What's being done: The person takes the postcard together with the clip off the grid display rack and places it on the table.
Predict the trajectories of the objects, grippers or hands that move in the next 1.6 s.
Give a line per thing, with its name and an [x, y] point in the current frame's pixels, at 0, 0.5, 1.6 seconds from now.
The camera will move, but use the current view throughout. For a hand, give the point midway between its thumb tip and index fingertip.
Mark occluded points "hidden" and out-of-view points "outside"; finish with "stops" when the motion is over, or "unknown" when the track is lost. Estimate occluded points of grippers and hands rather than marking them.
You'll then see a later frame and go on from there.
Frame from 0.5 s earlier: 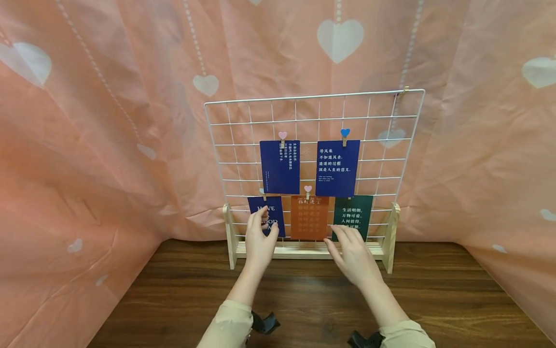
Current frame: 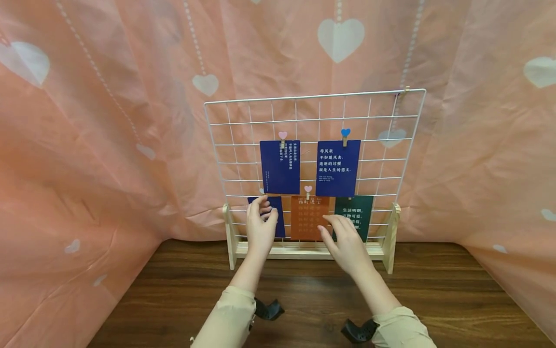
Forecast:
left hand: [276, 203] [276, 196] [270, 183]
right hand: [326, 223] [311, 200] [289, 152]

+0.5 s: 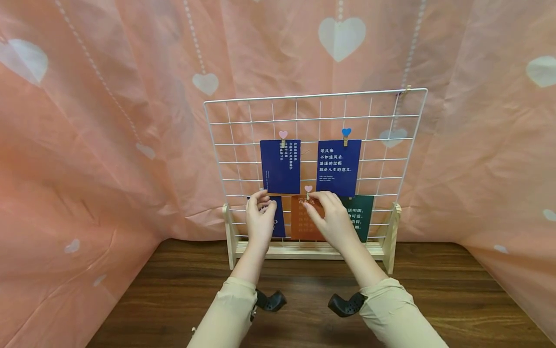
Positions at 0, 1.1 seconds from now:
left hand: [276, 196] [270, 183]
right hand: [311, 200] [290, 152]

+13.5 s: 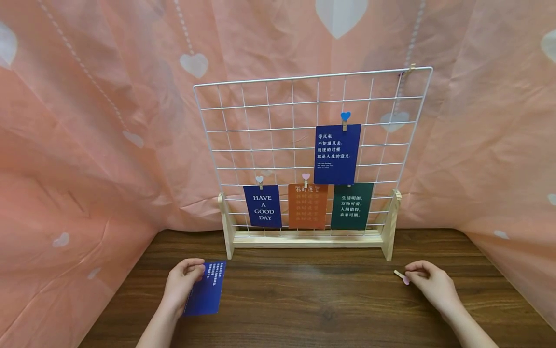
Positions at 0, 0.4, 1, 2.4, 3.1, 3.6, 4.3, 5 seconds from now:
left hand: [209, 263] [232, 251] [260, 238] [306, 212] [316, 192] [317, 181] [319, 171] [319, 172]
right hand: [410, 270] [397, 257] [382, 238] [362, 194] [355, 171] [353, 154] [354, 125] [352, 116]

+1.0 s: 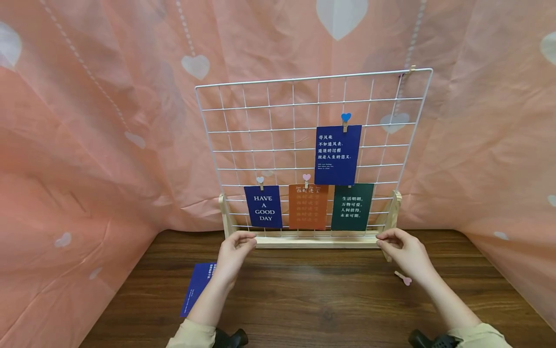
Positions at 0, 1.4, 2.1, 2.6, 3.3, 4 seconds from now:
left hand: [260, 238] [306, 213] [317, 193] [318, 182] [320, 172] [320, 172]
right hand: [382, 239] [362, 195] [355, 171] [353, 155] [354, 126] [352, 117]

